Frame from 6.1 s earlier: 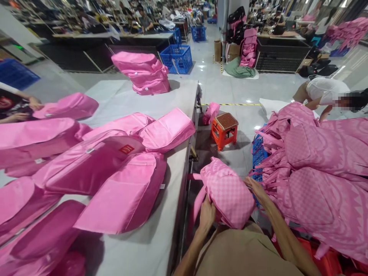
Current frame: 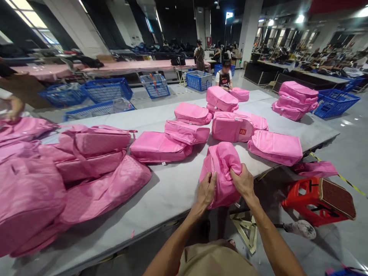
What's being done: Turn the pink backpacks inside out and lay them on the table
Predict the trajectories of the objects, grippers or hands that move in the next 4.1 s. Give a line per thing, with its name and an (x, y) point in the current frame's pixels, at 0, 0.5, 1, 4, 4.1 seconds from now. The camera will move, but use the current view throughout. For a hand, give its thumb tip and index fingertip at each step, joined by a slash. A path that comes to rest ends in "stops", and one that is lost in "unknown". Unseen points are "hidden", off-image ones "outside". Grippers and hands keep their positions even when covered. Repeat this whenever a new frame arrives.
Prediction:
pink backpack: (222, 173) (213, 174) (211, 178) (219, 196) (228, 208)
left hand: (215, 174)/(212, 183) (200, 167)/(200, 176) (196, 172)/(195, 181) unknown
right hand: (231, 169)/(236, 170) (220, 172)/(227, 175) (218, 176)/(225, 178) (231, 196)/(231, 188) (245, 210)/(246, 201)

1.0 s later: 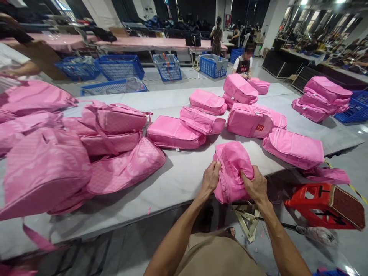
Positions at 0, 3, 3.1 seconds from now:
pink backpack: (233, 172) (242, 191) (253, 205)
right hand: (242, 171)/(247, 173) (255, 193)/(256, 185) (271, 209)/(271, 200)

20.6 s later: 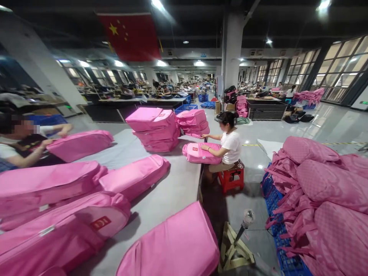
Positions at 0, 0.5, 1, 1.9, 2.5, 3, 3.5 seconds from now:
pink backpack: (173, 245) outside outside outside outside outside outside

